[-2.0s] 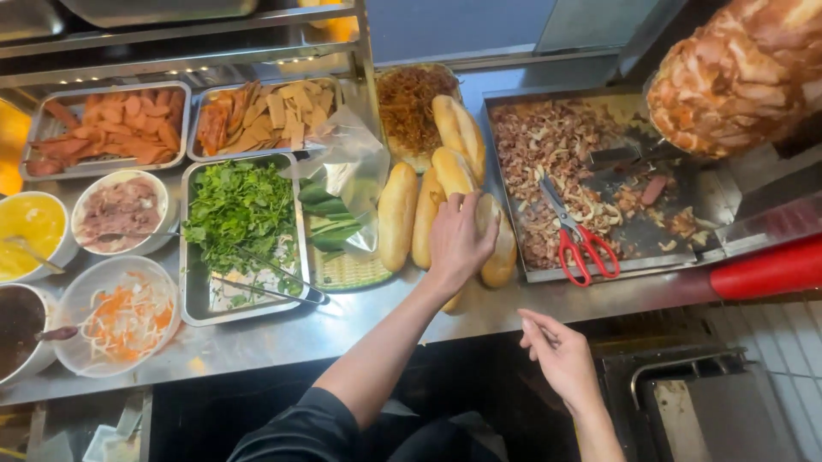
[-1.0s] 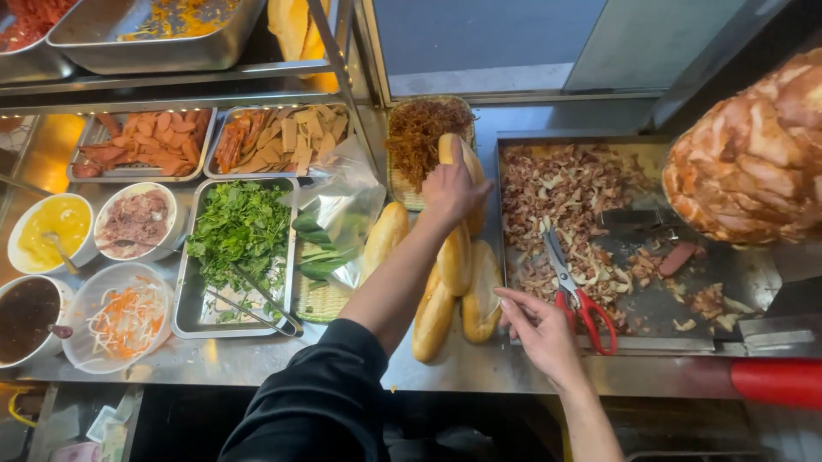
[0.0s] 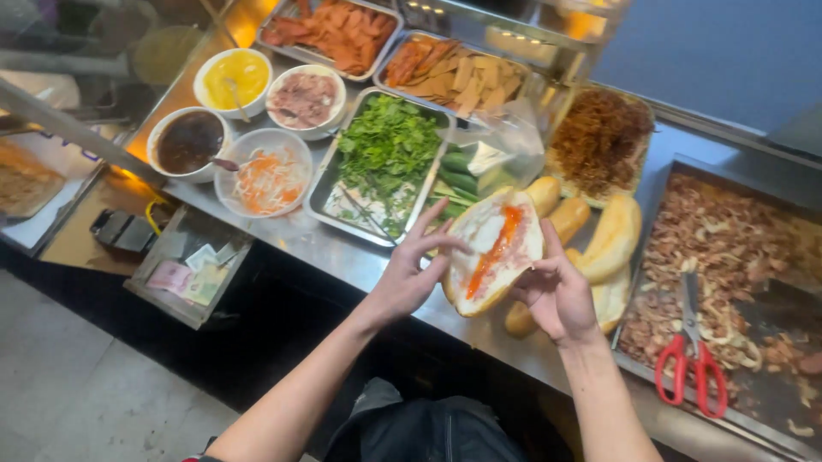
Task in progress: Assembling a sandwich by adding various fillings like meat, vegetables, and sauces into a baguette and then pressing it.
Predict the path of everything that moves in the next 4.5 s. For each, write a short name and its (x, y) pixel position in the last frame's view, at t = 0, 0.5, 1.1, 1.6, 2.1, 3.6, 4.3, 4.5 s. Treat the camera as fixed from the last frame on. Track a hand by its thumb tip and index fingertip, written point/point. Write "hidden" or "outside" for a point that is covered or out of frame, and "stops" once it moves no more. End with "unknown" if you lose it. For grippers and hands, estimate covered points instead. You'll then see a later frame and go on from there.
split baguette: (492, 252) (260, 221) (251, 196) (309, 165) (305, 179) (315, 186) (342, 200) (341, 202)
metal tongs: (372, 216) (393, 212) (411, 179) (382, 244) (387, 195) (444, 230) (430, 219) (463, 207)
bunch of green herbs: hidden hidden hidden (310, 175) (308, 177) (332, 193) (354, 216) (353, 219)
left hand: (441, 258)/(472, 248) (278, 271)/(259, 210) (277, 235)/(251, 184) (348, 207)/(289, 159) (345, 233)/(281, 174) (340, 230)/(296, 180) (358, 250)/(327, 186) (357, 254)/(323, 190)
right hand: (536, 264)/(548, 220) (371, 235)/(401, 202) (403, 199)/(408, 181) (362, 268)/(380, 237) (368, 222)/(378, 191) (428, 259)/(444, 229) (411, 236)/(424, 220) (444, 233)/(465, 204)

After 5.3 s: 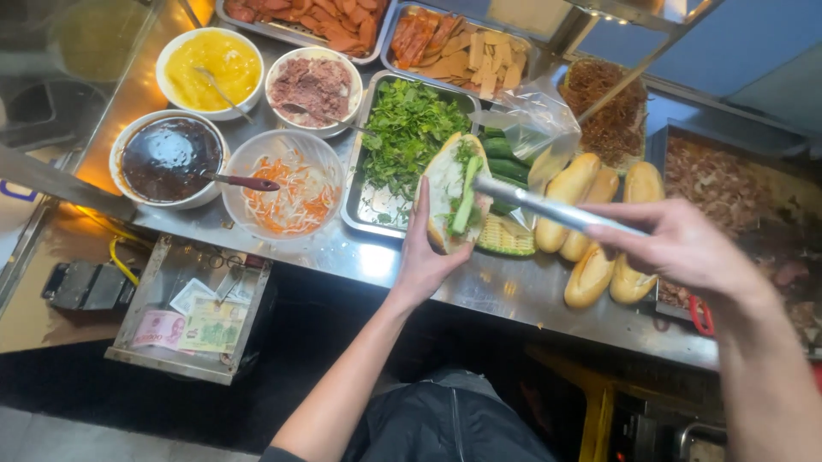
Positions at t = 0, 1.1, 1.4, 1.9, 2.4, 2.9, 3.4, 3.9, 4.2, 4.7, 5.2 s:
split baguette: (457, 193) (482, 175) (457, 148) (427, 124) (417, 115) (415, 119) (414, 120) (415, 101) (431, 100) (429, 113) (440, 116)
metal tongs: (555, 209) (567, 114) (549, 76) (479, 68) (507, 65) (482, 49) (448, 31) (501, 41) (517, 90) (536, 69) (540, 59)
bunch of green herbs: (460, 212) (489, 181) (465, 158) (434, 133) (425, 124) (424, 131) (422, 131) (424, 115) (440, 116) (437, 128) (447, 131)
cucumber strip: hidden (491, 153) (467, 129) (438, 108) (426, 98) (427, 104) (425, 104) (425, 85) (445, 83) (442, 96) (453, 98)
cucumber strip: (466, 195) (487, 195) (460, 167) (426, 139) (416, 128) (413, 137) (412, 137) (416, 117) (431, 123) (428, 137) (437, 139)
round beige pork slice: hidden hidden hidden hidden (429, 49) (411, 92) (410, 94) (409, 77) (427, 73) (424, 88) (435, 89)
red-edged pork strip: hidden hidden hidden hidden hidden hidden hidden (425, 29) (434, 89) (431, 104) (442, 106)
left hand: (471, 243)/(421, 174) (530, 221)/(434, 171) (495, 197)/(417, 141) (443, 175)/(391, 114) (433, 155)/(382, 101) (427, 166)/(383, 107) (424, 162)/(379, 109) (434, 138)/(382, 92) (448, 140)/(398, 90) (446, 159)/(394, 106) (457, 160)/(405, 109)
right hand: (591, 237)/(572, 221) (575, 136)/(571, 116) (547, 94)/(554, 82) (490, 88)/(490, 68) (530, 82)/(526, 65) (482, 72)/(491, 52) (452, 47)/(459, 35) (522, 63)/(519, 46) (539, 112)/(532, 95) (538, 88)/(544, 78) (536, 84)/(546, 75)

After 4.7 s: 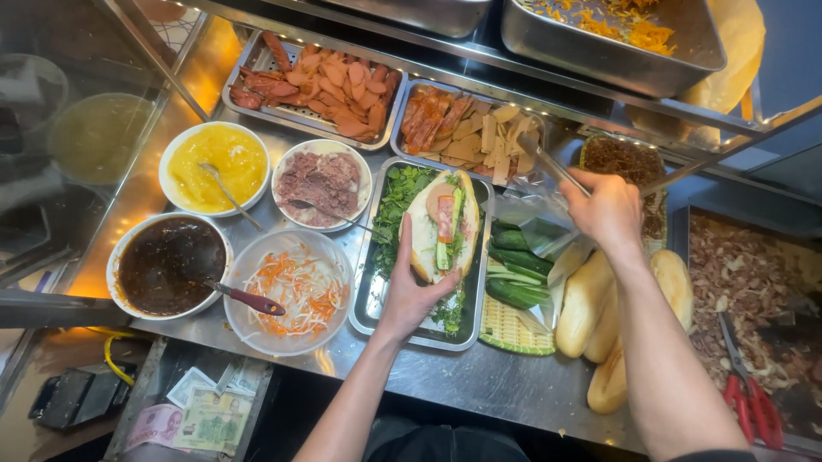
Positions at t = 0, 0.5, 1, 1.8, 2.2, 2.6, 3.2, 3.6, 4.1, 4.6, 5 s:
split baguette: (443, 227) (455, 229) (448, 219) (399, 210) (242, 198) (280, 165) (261, 166) (230, 158) (211, 174) (325, 169) (531, 251)
metal tongs: (555, 167) (557, 151) (559, 172) (504, 203) (398, 105) (371, 130) (391, 94) (315, 143) (333, 103) (412, 224) (724, 273)
bunch of green herbs: (452, 244) (463, 246) (458, 234) (418, 227) (269, 215) (299, 186) (283, 182) (256, 169) (237, 186) (406, 237) (544, 278)
round beige pork slice: (438, 201) (450, 202) (442, 192) (388, 177) (223, 166) (265, 135) hidden hidden hidden hidden hidden
red-edged pork strip: (446, 218) (457, 219) (450, 208) (403, 191) (244, 178) (285, 149) (268, 153) hidden hidden hidden hidden
pale pork roll strip: hidden hidden hidden (403, 245) (253, 235) (282, 195) (265, 193) (246, 190) (227, 208) hidden hidden
pink sausage slice: hidden hidden hidden hidden hidden (297, 107) (254, 127) (213, 121) (195, 138) (322, 129) (544, 215)
pink sausage slice: hidden hidden hidden hidden hidden hidden hidden (224, 163) (204, 181) (317, 177) (521, 255)
pink sausage slice: hidden hidden hidden hidden hidden hidden hidden hidden hidden (325, 206) (524, 285)
left hand: (463, 282)/(406, 215) (474, 281)/(417, 217) (470, 269)/(413, 205) (431, 259)/(351, 196) (296, 254)/(190, 189) (309, 214)/(233, 150) (299, 215)/(219, 161) (274, 194)/(186, 161) (254, 210)/(168, 175) (362, 224)/(288, 169) (551, 316)/(480, 237)
right hand: (557, 188)/(562, 175) (554, 177)/(563, 165) (565, 196)/(574, 186) (519, 236)/(525, 202) (401, 129)/(407, 109) (398, 153)/(396, 134) (393, 124)/(398, 106) (330, 174)/(332, 146) (342, 118)/(340, 104) (438, 255)/(430, 216) (741, 304)/(751, 277)

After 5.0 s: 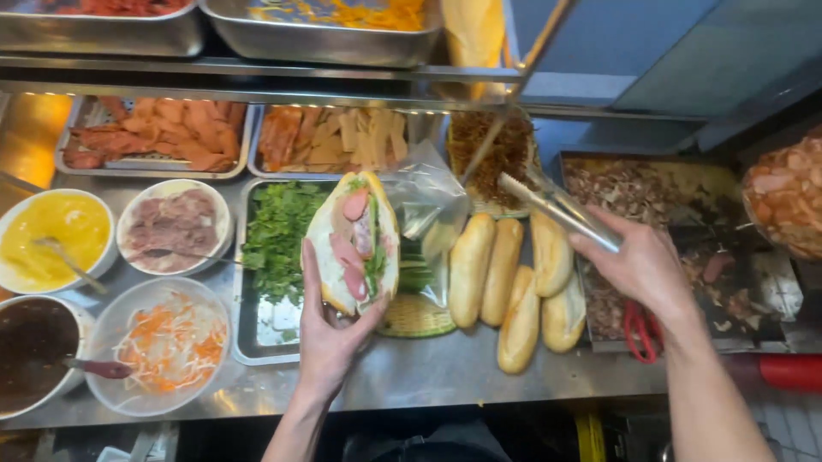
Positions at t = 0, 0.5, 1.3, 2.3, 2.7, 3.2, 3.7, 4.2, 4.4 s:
split baguette: (353, 243) (504, 246) (500, 244) (488, 261) (486, 262) (475, 262) (472, 254) (467, 263) (470, 270)
metal tongs: (560, 212) (596, 182) (572, 285) (577, 277) (563, 290) (552, 300) (551, 302) (576, 285) (571, 282)
bunch of green herbs: (374, 266) (519, 268) hidden hidden hidden hidden hidden hidden hidden
pink sausage slice: (356, 204) (505, 211) (508, 210) (506, 220) (504, 227) (488, 222) (479, 211) (476, 221) hidden
pink sausage slice: (344, 249) (496, 254) (490, 245) hidden hidden hidden hidden hidden hidden
pink sausage slice: (355, 278) (502, 279) hidden hidden hidden hidden hidden hidden hidden
clump of brown shredded meat: hidden hidden (487, 262) (490, 243) (480, 256) (463, 256) (462, 253) (488, 234) (484, 231)
left hand: (383, 302)/(303, 243) (535, 302)/(446, 239) (512, 271)/(457, 225) (478, 276)/(476, 266) (478, 281)/(473, 267) (467, 276)/(460, 265) (464, 271)/(457, 258) (453, 286)/(452, 275) (464, 285)/(461, 281)
right hand: (575, 238)/(587, 208) (604, 210)/(602, 192) (607, 318)/(592, 283) (606, 319)/(603, 277) (591, 331)/(587, 290) (583, 342)/(577, 292) (585, 344)/(576, 299) (608, 326)/(602, 284) (603, 326)/(596, 277)

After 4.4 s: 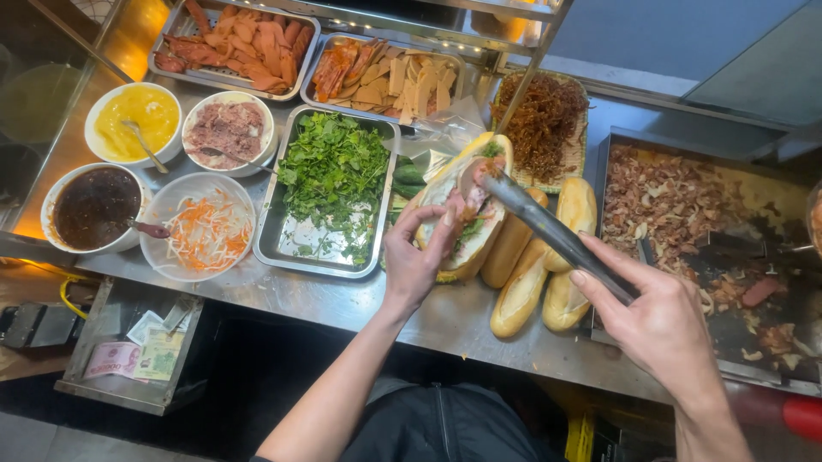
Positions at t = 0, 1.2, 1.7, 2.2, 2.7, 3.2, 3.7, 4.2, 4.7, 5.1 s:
split baguette: (462, 205) (347, 228) (174, 188) outside outside outside (36, 104) (58, 128) (67, 72) (96, 66)
metal tongs: (560, 237) (422, 229) outside outside outside (43, 1) (115, 71) (137, 101) (157, 1) outside
pink sausage slice: hidden (357, 276) (194, 235) outside outside (4, 108) (56, 170) (71, 192) (87, 138) (112, 130)
clump of brown shredded meat: (485, 172) (352, 209) (165, 151) outside outside outside hidden hidden hidden hidden
clump of pale pork floss: hidden hidden hidden hidden outside outside (34, 81) (60, 112) (64, 46) (94, 36)
left hand: (452, 216)/(453, 216) (329, 270)/(319, 225) (150, 230)/(147, 179) outside outside outside (15, 158)/(24, 105) (30, 184)/(43, 132) (38, 125)/(51, 74) (65, 118)/(76, 67)
right hand: (580, 284)/(588, 239) (452, 269)/(440, 224) (268, 65)/outside outside outside (58, 51)/outside (125, 126)/(143, 72) (148, 156)/(163, 99) (188, 82)/outside outside

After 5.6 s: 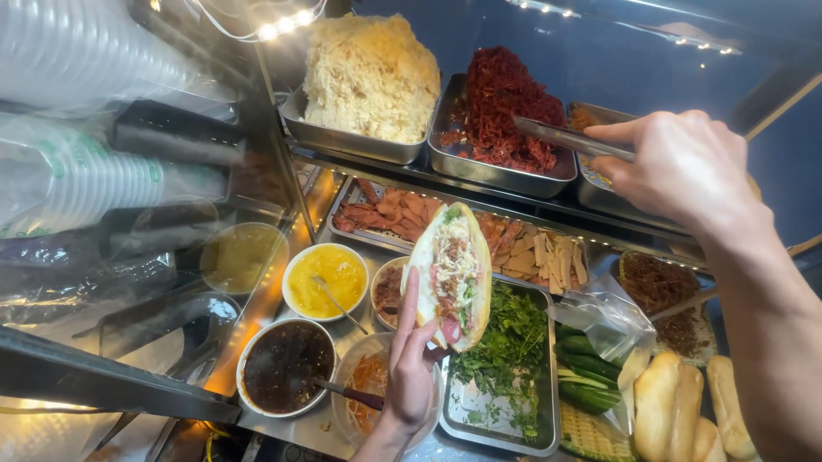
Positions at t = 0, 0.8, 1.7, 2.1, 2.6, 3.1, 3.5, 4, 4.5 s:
split baguette: (450, 276) (456, 265) (457, 272) (459, 270) (461, 271) (478, 281) (472, 296) (480, 328) (645, 422)
metal tongs: (578, 141) (571, 292) (539, 137) (599, 129) (619, 142) (621, 276) (610, 316) (600, 353) outside
pink sausage slice: (450, 329) (460, 314) (455, 316) (455, 313) (457, 318) (478, 329) (468, 351) (471, 389) outside
clump of pale pork floss: (455, 254) (460, 238) (461, 243) (463, 240) (465, 244) (485, 256) hidden hidden hidden
clump of red shredded jerky: (516, 124) (461, 250) (456, 276) (458, 277) (460, 281) (483, 295) (473, 320) (483, 354) (638, 450)
clump of red shredded jerky: hidden hidden hidden (526, 129) (528, 127) (493, 217) (481, 280) (491, 314) (658, 406)
left hand: (426, 320)/(410, 270) (442, 306)/(420, 251) (434, 310)/(416, 258) (435, 311)/(416, 259) (437, 314)/(419, 260) (459, 324)/(441, 270) (451, 344)/(433, 285) (453, 384)/(444, 319) outside/(602, 397)
right hand: (589, 156)/(591, 134) (611, 329)/(592, 269) (571, 146)/(554, 120) (624, 145)/(622, 107) (642, 166)/(647, 136) (659, 323)/(645, 270) (641, 363)/(634, 317) (631, 404)/(624, 353) outside

